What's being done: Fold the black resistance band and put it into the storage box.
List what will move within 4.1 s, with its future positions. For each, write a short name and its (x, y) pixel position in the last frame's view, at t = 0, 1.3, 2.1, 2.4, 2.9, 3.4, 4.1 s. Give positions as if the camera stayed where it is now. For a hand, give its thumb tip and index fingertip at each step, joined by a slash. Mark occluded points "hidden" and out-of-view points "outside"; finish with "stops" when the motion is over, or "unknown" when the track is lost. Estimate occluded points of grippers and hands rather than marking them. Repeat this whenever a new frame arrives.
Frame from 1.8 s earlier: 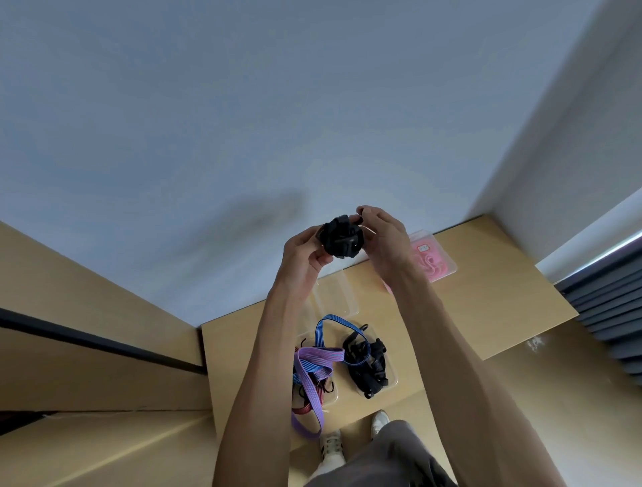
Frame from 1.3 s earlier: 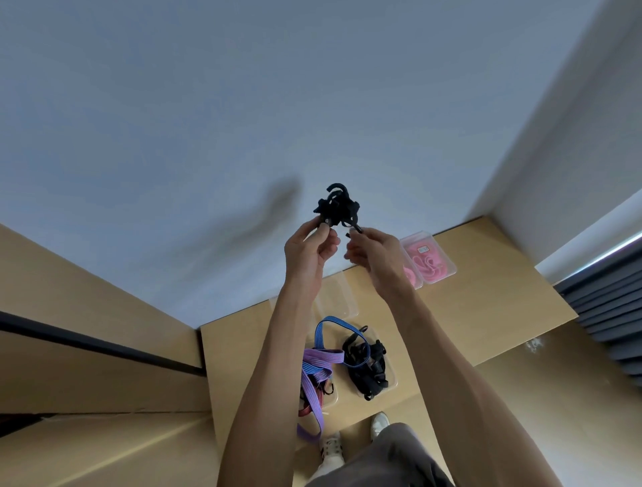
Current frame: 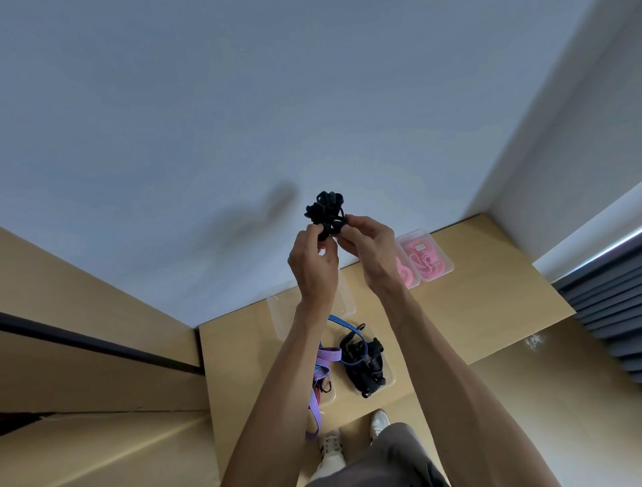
black resistance band with hooks: (327, 213) (324, 289) stops
black resistance band with hooks: (363, 363) (363, 363) (363, 363) (363, 363) (363, 363) (360, 359) (369, 350)
left hand: (325, 238)/(323, 230) (318, 302)/(323, 296) (318, 292)/(317, 282) (317, 290)/(319, 282) (353, 349)/(348, 352) (344, 352)/(341, 354) (356, 344)/(352, 351)
right hand: (343, 228)/(338, 225) (336, 291)/(331, 293) (339, 286)/(335, 286) (338, 286)/(333, 286) (371, 341)/(369, 337) (372, 360)/(380, 351) (376, 345)/(377, 345)

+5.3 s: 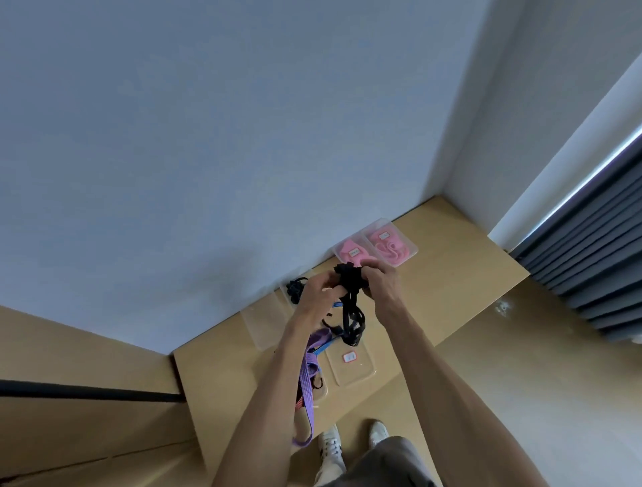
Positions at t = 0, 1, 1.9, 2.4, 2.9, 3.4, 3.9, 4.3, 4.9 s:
black resistance band with hooks: (350, 296) (347, 269) (348, 266) (333, 265) (334, 261) (342, 244) (334, 232) (325, 236) (315, 262)
left hand: (349, 289)/(355, 280) (339, 255)/(345, 250) (318, 267)/(328, 261) (324, 257)/(321, 255) (318, 254)/(327, 242) (338, 239)/(336, 235) (324, 224)/(323, 210) (304, 222)/(308, 218) (306, 194)/(313, 195)
right hand: (362, 279)/(356, 273) (347, 242)/(350, 245) (360, 229)/(363, 231) (333, 237)/(335, 226) (338, 234)/(343, 230) (353, 223)/(364, 224) (344, 216)/(353, 207) (335, 221)/(339, 212) (308, 218)/(295, 209)

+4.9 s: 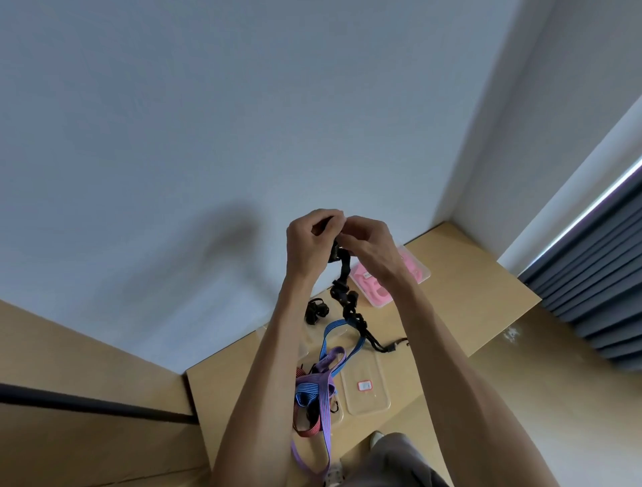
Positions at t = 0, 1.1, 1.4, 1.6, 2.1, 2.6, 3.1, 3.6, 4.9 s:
black resistance band with hooks: (343, 281) (340, 252) (344, 267) (346, 268) (327, 240) (347, 240) (335, 232) (332, 245) (332, 246)
left hand: (338, 217)/(345, 218) (320, 248)/(331, 244) (321, 268)/(337, 272) (320, 266)/(328, 271) (308, 231)/(313, 231) (325, 228)/(332, 226) (321, 228)/(318, 225) (314, 255)/(318, 245) (318, 255)/(320, 242)
right hand: (339, 240)/(327, 231) (355, 258)/(339, 246) (357, 255)/(334, 248) (346, 244)/(341, 243) (325, 266)/(320, 252) (338, 218)/(342, 225) (325, 254)/(326, 237) (338, 250)/(329, 231) (333, 235)/(331, 226)

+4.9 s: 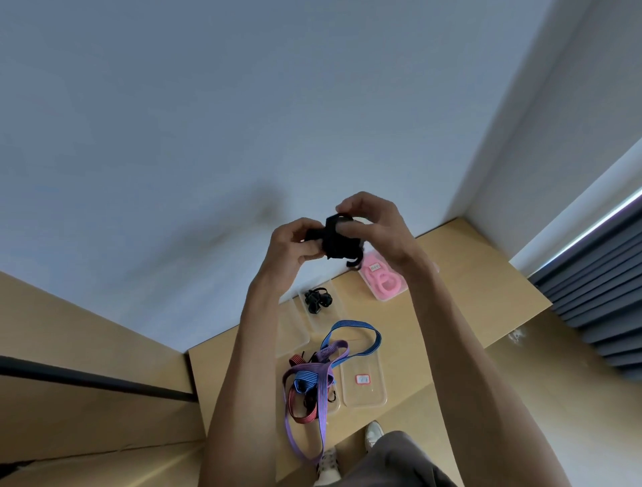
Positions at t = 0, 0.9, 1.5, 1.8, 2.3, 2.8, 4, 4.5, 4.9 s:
black resistance band with hooks: (340, 238) (317, 248) (337, 240) (338, 225) (336, 229) (336, 280) (328, 305) (326, 308) (334, 309)
left hand: (325, 246)/(328, 233) (307, 248)/(307, 239) (328, 246)/(330, 238) (326, 234)/(323, 228) (327, 239)/(321, 232) (331, 286)/(319, 275) (319, 315)/(322, 310) (318, 320)/(319, 307) (318, 323)/(323, 313)
right hand: (342, 227)/(340, 217) (344, 274)/(329, 251) (346, 221)/(341, 239) (351, 233)/(340, 235) (351, 230)/(349, 229) (349, 272)/(351, 263) (334, 307)/(340, 301) (339, 311)/(332, 306) (350, 307)/(347, 297)

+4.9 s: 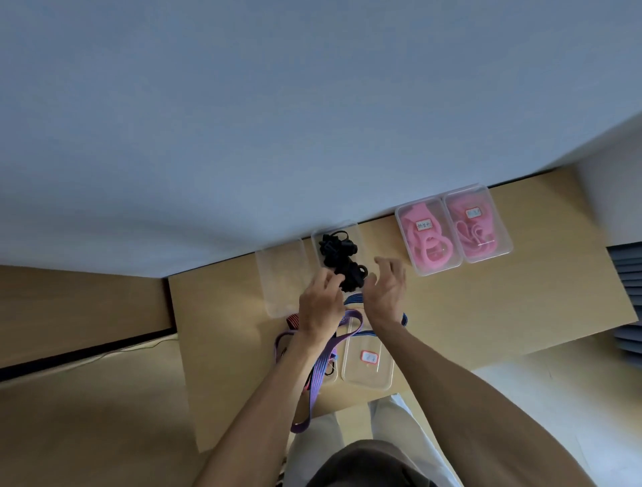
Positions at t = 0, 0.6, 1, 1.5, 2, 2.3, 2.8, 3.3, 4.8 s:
clear plastic storage box: (341, 258) (341, 258) (341, 258) (341, 258) (341, 258) (341, 258) (341, 258) (354, 265) (368, 259)
clear plastic lid with label: (368, 357) (381, 349) (388, 355) (454, 322) (398, 273) (349, 266) (363, 301) (357, 268) (370, 260)
left hand: (330, 292)/(339, 281) (372, 359)/(363, 342) (373, 360)/(366, 348) (428, 340)/(419, 333) (361, 290)/(375, 298) (320, 275)/(328, 284) (338, 301)/(343, 300) (331, 268)/(340, 266) (341, 260)/(349, 268)
right hand: (377, 280)/(375, 264) (396, 343)/(401, 347) (418, 360)/(418, 355) (486, 317)/(490, 314) (433, 285)/(426, 272) (381, 264)/(376, 262) (395, 312)/(390, 310) (386, 267)/(383, 263) (397, 272)/(393, 272)

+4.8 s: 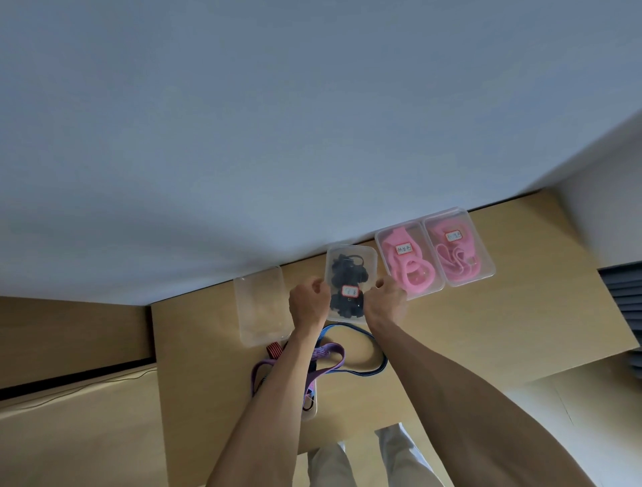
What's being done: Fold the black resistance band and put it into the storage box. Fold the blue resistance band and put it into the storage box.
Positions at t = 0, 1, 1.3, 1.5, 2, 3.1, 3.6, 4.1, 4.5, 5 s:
black resistance band with hooks: (348, 269) (348, 269) (348, 269) (348, 269) (348, 269) (331, 276) (345, 276) (348, 261) stops
black resistance band with hooks: (347, 302) (347, 302) (347, 302) (347, 302) (347, 302) (350, 302) (341, 313) (350, 291) (356, 290) (356, 290)
clear plastic storage box: (350, 284) (349, 284) (348, 285) (343, 290) (340, 292) (340, 288) (343, 300) (352, 277) (357, 273) (359, 281)
clear plastic lid with label: (350, 285) (350, 286) (349, 288) (342, 293) (340, 294) (342, 290) (345, 294) (353, 273) (357, 269) (358, 274)
blue striped resistance band: (343, 372) (343, 372) (343, 372) (343, 372) (343, 372) (343, 372) (343, 372) (343, 372) (343, 372) (323, 360)
left hand: (320, 285)/(328, 293) (314, 284)/(322, 293) (319, 275)/(326, 283) (316, 270)/(323, 271) (313, 281)/(316, 289) (314, 286)/(316, 276) (315, 281)/(320, 293) (329, 281)/(333, 284) (330, 281)/(335, 279) (264, 375)/(271, 366)
right hand: (378, 297)/(373, 297) (373, 282)/(369, 263) (370, 253)/(370, 251) (370, 258)/(370, 257) (369, 261)/(365, 264) (367, 314)/(372, 296) (370, 275)/(366, 257) (363, 300)/(364, 270) (361, 302)/(359, 273) (324, 371)/(315, 362)

